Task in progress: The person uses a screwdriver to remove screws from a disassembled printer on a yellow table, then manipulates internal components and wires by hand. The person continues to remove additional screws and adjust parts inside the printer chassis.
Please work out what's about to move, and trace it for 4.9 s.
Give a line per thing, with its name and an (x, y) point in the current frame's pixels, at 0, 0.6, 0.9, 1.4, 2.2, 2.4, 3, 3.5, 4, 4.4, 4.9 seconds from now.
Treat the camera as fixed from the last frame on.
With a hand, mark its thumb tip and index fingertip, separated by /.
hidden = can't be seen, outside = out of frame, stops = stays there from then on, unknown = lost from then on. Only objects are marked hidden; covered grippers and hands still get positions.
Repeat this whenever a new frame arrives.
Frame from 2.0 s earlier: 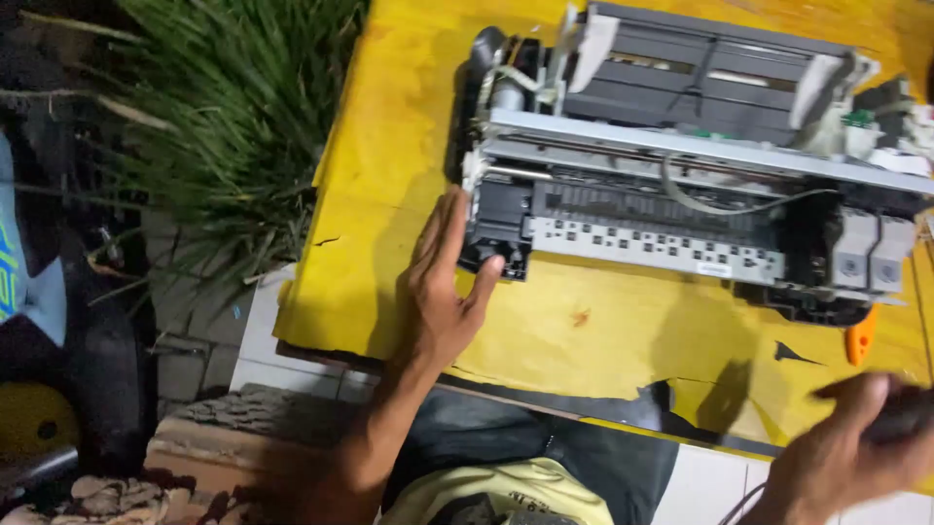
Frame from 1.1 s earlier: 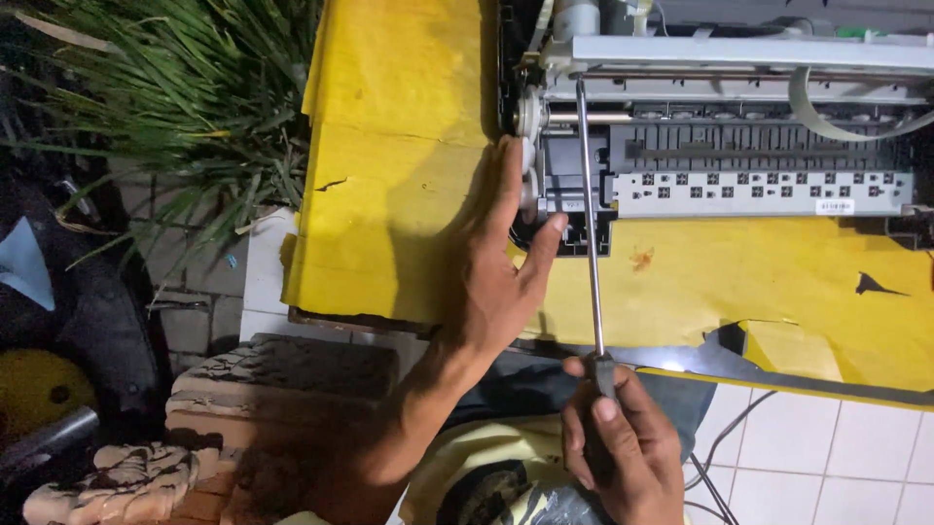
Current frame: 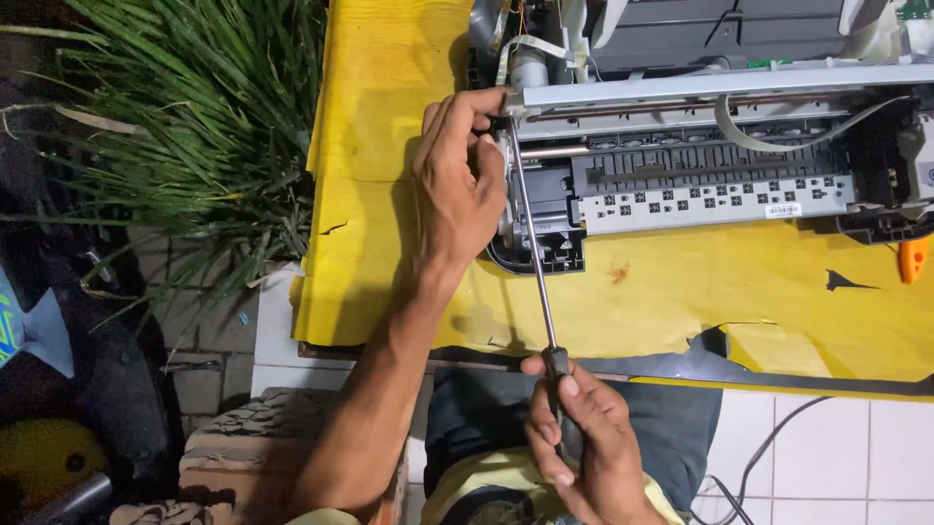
long black-handled screwdriver: (547, 314) (556, 304) (551, 307) (531, 313) (527, 320) (524, 318) (527, 316) (530, 315) (523, 314) (522, 317) (520, 309)
left hand: (482, 143)/(494, 106) (483, 154)/(499, 108) (480, 155)/(494, 103) (527, 184)/(491, 220) (529, 236)/(553, 257) (543, 244)/(531, 267) (553, 249)/(518, 302) (532, 247)/(552, 271) (528, 251)/(540, 264) (541, 251)/(525, 298) (533, 253)/(514, 283)
right hand: (565, 383)/(525, 366) (558, 371)/(576, 333) (587, 381)/(540, 352) (516, 401)/(530, 370) (551, 468)/(495, 416) (534, 472)/(517, 422) (523, 494)/(541, 426) (560, 483)/(546, 449) (550, 449)/(510, 429) (553, 427)/(501, 393) (527, 458)/(540, 412)

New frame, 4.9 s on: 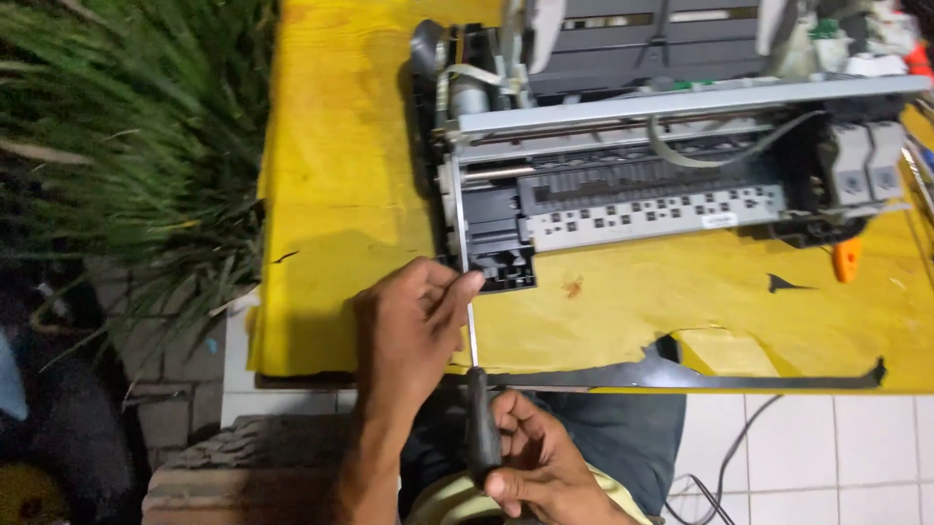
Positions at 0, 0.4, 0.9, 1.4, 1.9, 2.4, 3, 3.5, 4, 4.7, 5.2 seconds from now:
long black-handled screwdriver: (473, 332) (479, 335) (498, 332) (474, 334) (479, 337) (474, 339) (492, 329) (478, 332) (501, 331) (506, 328) (516, 333)
left hand: (481, 277)/(464, 307) (470, 271)/(487, 293) (485, 271)/(508, 294) (468, 259)/(498, 289) (480, 263)/(497, 299) (480, 261)/(504, 296) (422, 181)/(411, 178) (439, 176)/(444, 146) (439, 174)/(445, 146) (436, 158)/(442, 149) (432, 154)/(435, 151)
right hand: (486, 483)/(501, 433) (500, 487)/(464, 435) (534, 468)/(485, 391) (506, 478)/(468, 424) (533, 451)/(474, 393) (511, 453)/(480, 397) (517, 441)/(472, 399) (482, 444)/(462, 388) (535, 401)/(478, 384) (502, 398)/(520, 371) (532, 389)/(529, 373)

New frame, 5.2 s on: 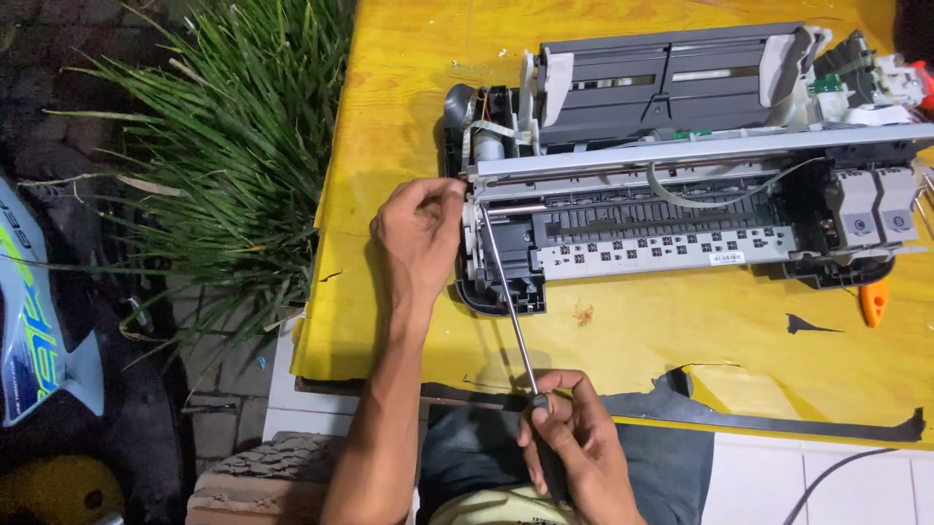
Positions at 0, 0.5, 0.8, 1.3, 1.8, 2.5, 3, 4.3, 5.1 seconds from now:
long black-handled screwdriver: (524, 354) (579, 377) (612, 397) outside outside outside outside outside outside
disassembled printer chassis: (674, 172) (674, 172) (674, 172) (674, 172) (674, 172) (674, 172) (648, 169) stops
orange-handled paintbrush: (873, 300) (873, 300) (873, 300) (873, 300) (873, 300) (873, 300) outside outside outside
grey ink cartridge carriage: (873, 209) (873, 209) (873, 209) (873, 209) (838, 211) (785, 228) stops
left hand: (454, 194)/(457, 191) (499, 244)/(503, 225) (603, 245)/(607, 241) (817, 320)/(805, 331) (916, 303)/(890, 303) outside (894, 304)/(894, 289) outside (923, 161)/(925, 182)
right hand: (536, 407)/(535, 393) (596, 458)/(598, 434) (636, 478)/(631, 462) (931, 351)/outside (859, 286)/(889, 218) (871, 292)/(903, 272) (903, 308)/(927, 313) outside outside

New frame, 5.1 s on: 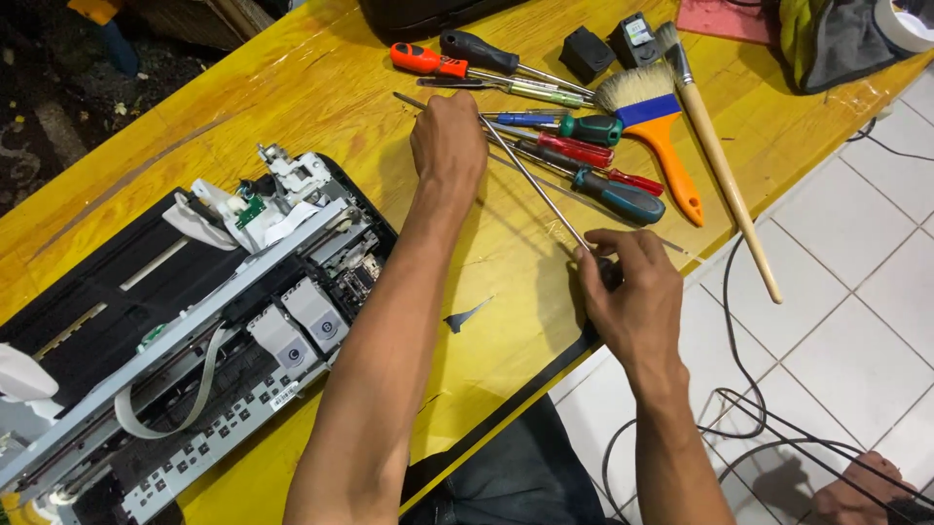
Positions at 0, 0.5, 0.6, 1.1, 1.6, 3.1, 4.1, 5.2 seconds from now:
long black-handled screwdriver: (562, 219) (595, 221) (592, 223) (549, 233) (490, 267) outside stops
disassembled printer chassis: (168, 350) (168, 350) (168, 350) (168, 350) (168, 350) (168, 350) (188, 365) (192, 383)
left hand: (453, 117)/(464, 132) (463, 139)/(460, 145) (456, 140)/(457, 138) (463, 152)/(465, 154) (439, 115)/(441, 105) outside (9, 520)/outside (7, 521)/outside
right hand: (579, 253)/(590, 237) (600, 250)/(594, 246) (593, 249)/(592, 246) (577, 258)/(577, 247) (560, 273)/(558, 248) (467, 260)/(461, 237) (412, 279)/(412, 251) (420, 291)/(417, 263)

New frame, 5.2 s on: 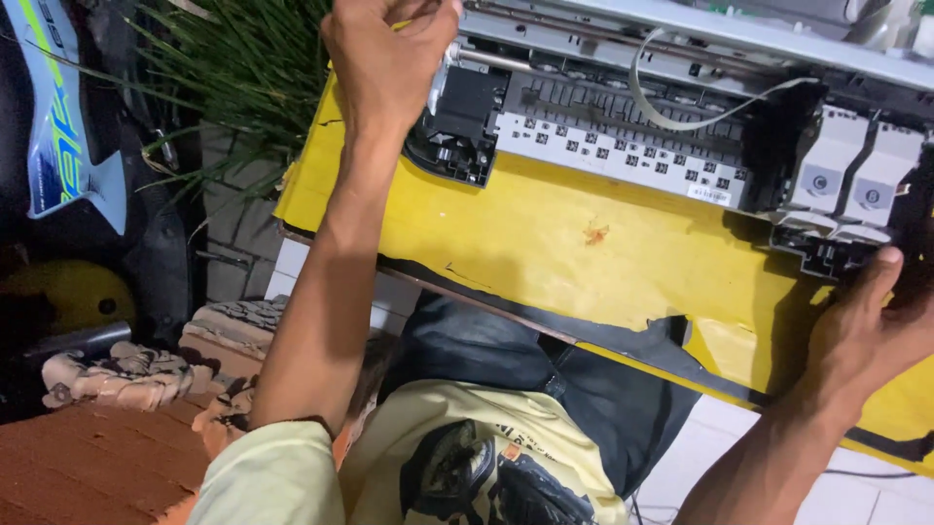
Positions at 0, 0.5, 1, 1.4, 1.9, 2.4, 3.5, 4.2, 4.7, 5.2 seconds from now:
disassembled printer chassis: (693, 80) (715, 67) (708, 57) (709, 57) (685, 33) (661, 28) (640, 22) (673, 30) (676, 36) (670, 31)
left hand: (453, 2)/(440, 19) outside outside (492, 10)/outside (441, 20)/outside outside (448, 8)/outside (451, 6)/outside stops
right hand: (899, 248)/(919, 223) (899, 257)/outside (899, 244)/outside (895, 249)/(933, 213) (858, 264)/(901, 227) (632, 168)/(659, 130) (507, 3)/outside (557, 46)/(554, 14) (554, 51)/(560, 37) (543, 41)/(549, 37)

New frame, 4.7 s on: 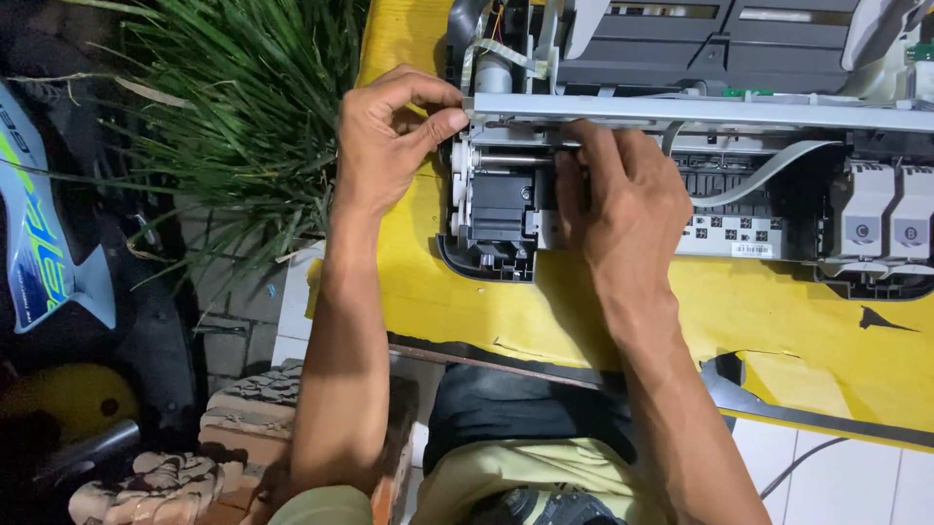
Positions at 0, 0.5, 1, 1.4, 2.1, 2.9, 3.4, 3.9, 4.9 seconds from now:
right hand: (576, 145)/(582, 135) (566, 139)/(573, 137) (568, 174)/(567, 157) (560, 178)/(556, 163) (758, 136)/(796, 101) (614, 110)/(596, 92) (510, 127)/(571, 95) (475, 115)/(533, 86) (477, 139)/(555, 60)

